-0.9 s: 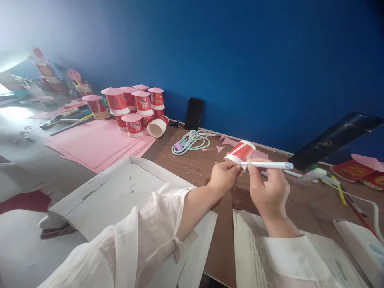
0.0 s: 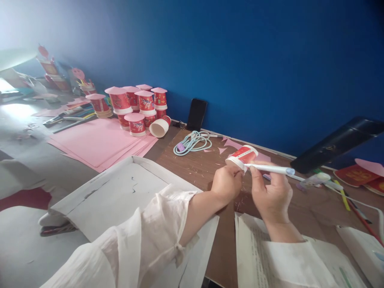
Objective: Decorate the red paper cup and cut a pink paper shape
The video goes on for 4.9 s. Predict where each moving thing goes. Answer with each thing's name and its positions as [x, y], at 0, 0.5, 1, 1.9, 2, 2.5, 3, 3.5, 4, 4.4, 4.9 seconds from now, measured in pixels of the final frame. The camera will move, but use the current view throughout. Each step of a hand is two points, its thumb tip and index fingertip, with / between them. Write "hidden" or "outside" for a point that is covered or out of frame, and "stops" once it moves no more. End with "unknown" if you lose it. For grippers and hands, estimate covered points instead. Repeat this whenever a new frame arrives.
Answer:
white marker pen: [270, 168] [282, 172] [272, 169] [272, 169] [270, 169] [266, 167] [266, 167] [278, 170] [269, 168] [275, 167] [273, 169]
left hand: [241, 173]/[244, 181] [250, 165]/[250, 169] [250, 167]/[250, 171] [246, 171]/[249, 177] [246, 172]/[248, 178] [244, 173]/[246, 180] [244, 171]/[248, 175] [243, 166]/[245, 167] [244, 166]/[245, 167] stops
right hand: [251, 168]/[253, 163] [261, 166]/[263, 162] [255, 167]/[256, 162] [253, 168]/[254, 162] [252, 168]/[253, 162] [251, 167]/[252, 161] [252, 168]/[254, 162] [258, 166]/[260, 161] [253, 167]/[254, 162] stops

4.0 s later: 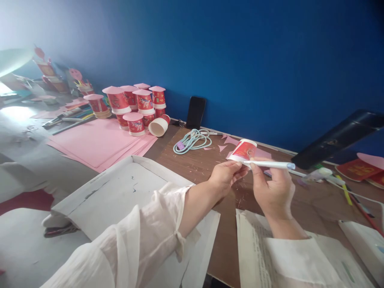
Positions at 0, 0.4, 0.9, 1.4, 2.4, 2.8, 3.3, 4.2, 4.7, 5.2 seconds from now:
red paper cup: [243, 151] [245, 152] [243, 153] [241, 153] [242, 149] [245, 149] [248, 145] [247, 150] [245, 149] [230, 146]
white marker pen: [269, 164] [275, 163] [273, 165] [268, 163] [293, 168] [296, 167] [301, 170] hidden hidden hidden
left hand: [244, 163]/[245, 164] [244, 163]/[247, 164] [246, 162]/[247, 165] [245, 162]/[246, 165] [239, 162]/[243, 161] [245, 161]/[246, 162] [252, 158]/[248, 164] [248, 158]/[250, 160] [238, 146]/[247, 149] [211, 137]/[236, 140]
right hand: [253, 164]/[254, 158] [256, 163]/[257, 159] [255, 162]/[256, 158] [254, 163]/[254, 158] [283, 167]/[279, 170] [281, 166]/[278, 170] [284, 160]/[280, 160] [270, 142]/[248, 145] [260, 143]/[239, 145] unknown

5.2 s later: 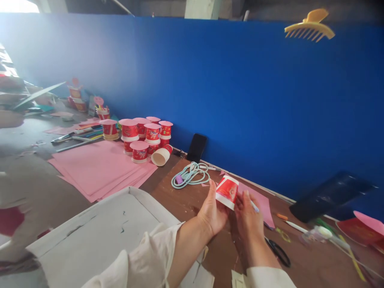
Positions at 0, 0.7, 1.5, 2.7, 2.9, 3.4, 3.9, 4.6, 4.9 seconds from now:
left hand: [210, 179]/[233, 185] [210, 179]/[227, 180] [215, 183]/[227, 183] [219, 185]/[226, 183] stops

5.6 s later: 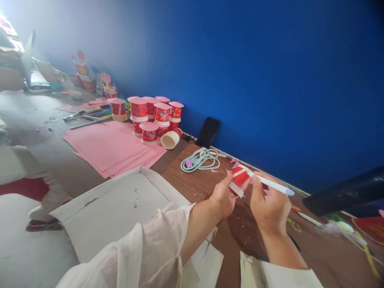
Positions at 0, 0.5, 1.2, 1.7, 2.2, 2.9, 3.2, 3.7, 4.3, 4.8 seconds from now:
red paper cup: [241, 180] [240, 180] [241, 180] [241, 180] [241, 180] [240, 181] [240, 180] [239, 179] [248, 184] [240, 179]
white marker pen: [269, 182] [268, 182] [279, 183] [276, 182] [272, 181] [270, 181] [269, 182] [287, 188] [272, 189] [284, 191]
left hand: [231, 171]/[241, 171] [231, 172]/[241, 171] [231, 170]/[241, 171] [232, 170]/[242, 171] [232, 171]/[241, 172] [231, 172]/[241, 172] [230, 172]/[241, 172] [229, 171]/[238, 170] [242, 172]/[255, 177] [248, 179]/[248, 176]
right hand: [254, 178]/[254, 174] [254, 178]/[252, 174] [261, 177]/[261, 172] [260, 176]/[260, 172] [257, 177]/[256, 173] [255, 178]/[252, 175] [254, 178]/[252, 176] [268, 177]/[268, 171] [263, 176]/[257, 174] [271, 179]/[277, 170]

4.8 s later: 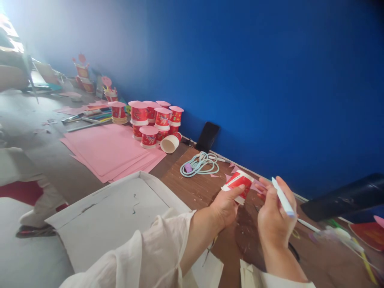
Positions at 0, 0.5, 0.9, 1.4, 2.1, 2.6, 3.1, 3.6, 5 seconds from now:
white marker pen: [283, 197] [273, 199] [271, 198] [270, 197] [266, 197] [282, 198] [278, 197] [277, 197] [281, 198]
right hand: [270, 185]/[275, 176] [258, 192]/[254, 184] [257, 190]/[254, 183] [256, 189]/[252, 183] [252, 189]/[249, 183] [266, 189]/[262, 184] [263, 188]/[260, 182] [262, 187]/[258, 182] [266, 189]/[261, 185]

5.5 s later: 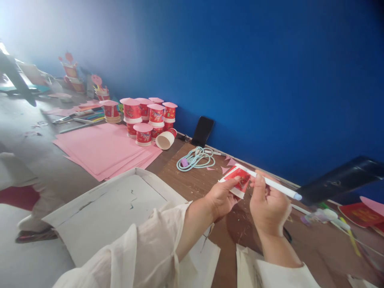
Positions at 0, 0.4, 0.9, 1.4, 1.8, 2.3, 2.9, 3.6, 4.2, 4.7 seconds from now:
white marker pen: [274, 185] [276, 185] [277, 185] [276, 184] [273, 184] [273, 184] [271, 184] [276, 190] [264, 188] [263, 188]
right hand: [259, 176]/[254, 175] [259, 176]/[256, 174] [260, 177]/[258, 175] [258, 177]/[258, 175] [257, 177]/[256, 176] [256, 178]/[255, 177] [255, 178]/[254, 181] [259, 180]/[255, 177] [250, 181]/[248, 178] [249, 180]/[248, 177]

